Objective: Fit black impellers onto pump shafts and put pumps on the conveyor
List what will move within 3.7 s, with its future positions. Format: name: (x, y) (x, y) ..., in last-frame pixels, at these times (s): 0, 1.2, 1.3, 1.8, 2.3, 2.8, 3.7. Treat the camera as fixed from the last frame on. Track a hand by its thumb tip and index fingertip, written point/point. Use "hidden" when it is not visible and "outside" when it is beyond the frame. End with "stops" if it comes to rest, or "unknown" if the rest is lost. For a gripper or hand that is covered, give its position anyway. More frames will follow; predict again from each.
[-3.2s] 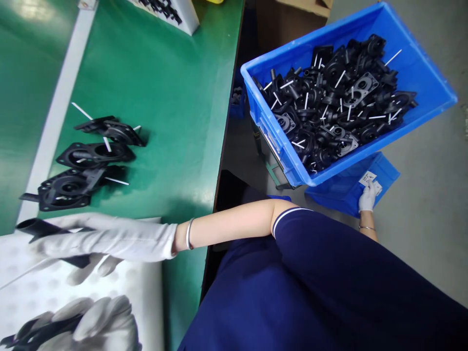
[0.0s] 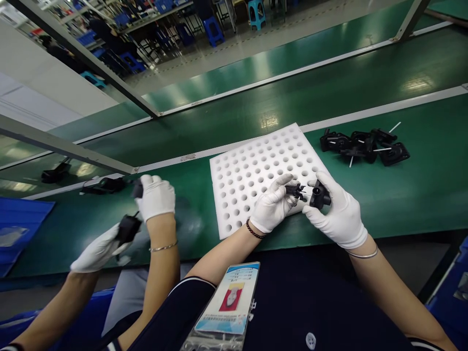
black pump cover with white shaft: (320, 196) (322, 196) (321, 196) (330, 188) (317, 192) (316, 196) (316, 179)
black impeller rotor: (294, 190) (297, 192) (297, 191) (301, 192) (303, 197) (303, 198) (315, 174)
left hand: (288, 187)/(290, 177) (291, 188)/(295, 179) (291, 188)/(294, 180) (296, 194)/(296, 179) (305, 203)/(302, 184) (297, 190)/(303, 182) (215, 169)/(195, 157)
right hand: (302, 205)/(316, 173) (305, 205)/(319, 173) (305, 205)/(316, 174) (319, 191)/(323, 173) (308, 194)/(311, 178) (306, 204)/(313, 179) (329, 164)/(307, 167)

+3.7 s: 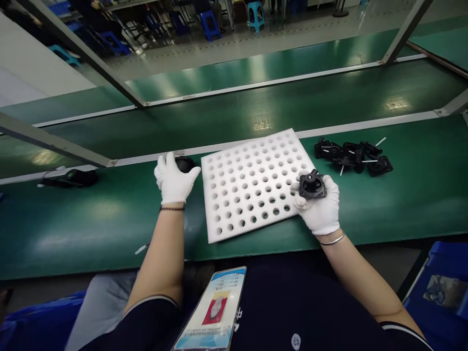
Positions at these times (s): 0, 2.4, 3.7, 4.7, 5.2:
black pump body with cable: (184, 165) (143, 142) stops
black pump cover with white shaft: hidden (348, 190) (341, 174) (334, 182) (323, 200)
black impeller rotor: hidden (315, 189) (310, 205) (292, 202) (296, 205)
left hand: (209, 169)/(188, 155) (310, 183)/(308, 190) (314, 215)/(316, 200) (305, 208)/(298, 196) (301, 211)/(301, 195)
right hand: (326, 173)/(304, 175) (355, 185)/(345, 183) (346, 168)/(336, 174) (339, 177)/(333, 169) (310, 202)/(322, 184)

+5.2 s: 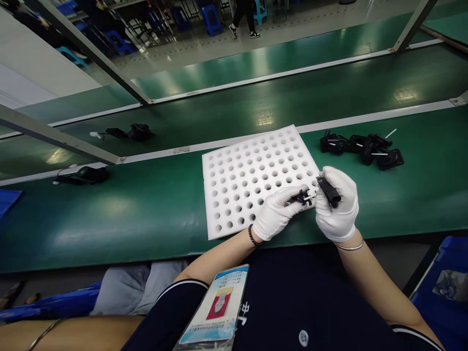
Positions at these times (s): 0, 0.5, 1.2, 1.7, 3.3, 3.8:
black pump cover with white shaft: (329, 191) (321, 193) (311, 191) (319, 182) (307, 180) (224, 161)
black impeller rotor: (301, 198) (301, 196) (297, 194) (315, 180) (305, 177) (216, 164)
left hand: (306, 204)/(305, 188) (307, 203)/(308, 187) (307, 204)/(300, 185) (305, 215)/(298, 176) (171, 154)/(168, 148) (182, 173)/(164, 154)
right hand: (316, 194)/(329, 174) (314, 196)/(318, 180) (296, 204)/(299, 176) (332, 166)/(314, 171) (319, 164)/(303, 164) (220, 157)/(221, 146)

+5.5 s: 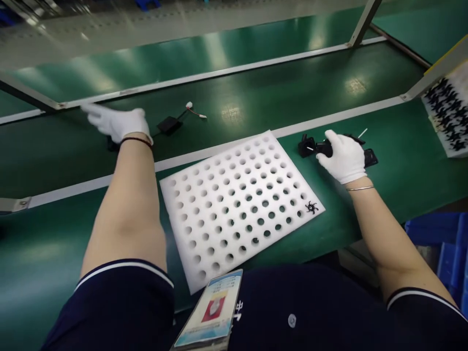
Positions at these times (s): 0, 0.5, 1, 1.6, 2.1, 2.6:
black pump cover with white shaft: (325, 148) (346, 192) (354, 191) (341, 198) (346, 204) (344, 226)
black impeller rotor: (312, 208) (314, 206) (317, 203) (324, 221) (309, 229) (287, 223)
right hand: (319, 156)/(326, 137) (359, 189)/(347, 179) (380, 185)/(353, 177) (375, 187)/(342, 184) (376, 189)/(342, 187) (315, 250)/(332, 202)

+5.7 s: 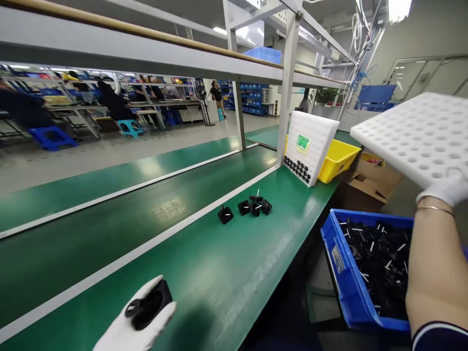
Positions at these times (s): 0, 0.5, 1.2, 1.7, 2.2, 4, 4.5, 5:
black pump cover with white shaft: (149, 304) (178, 287) (213, 266) (201, 276) (111, 316) hidden hidden hidden
black impeller rotor: hidden hidden (209, 266) (200, 274) (92, 334) hidden hidden hidden
white foam impeller tray with green label: (309, 146) (309, 146) hidden hidden hidden (304, 144) (316, 150) (251, 152)

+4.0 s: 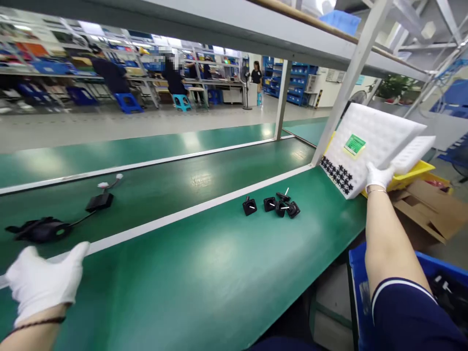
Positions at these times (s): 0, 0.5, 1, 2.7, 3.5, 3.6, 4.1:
white foam impeller tray with green label: (363, 149) (375, 157) (324, 150) (221, 238) stops
black pump cover with white shaft: hidden hidden hidden (274, 220) (258, 241) (261, 240) (254, 241)
black impeller rotor: hidden hidden hidden (185, 294) (186, 296) (180, 297) (219, 265)
right hand: (368, 161)/(377, 157) (381, 178)/(392, 175) (347, 185)/(344, 176) (273, 208)/(267, 211) (260, 250)/(256, 226) (264, 246)/(259, 227) (254, 246)/(253, 222)

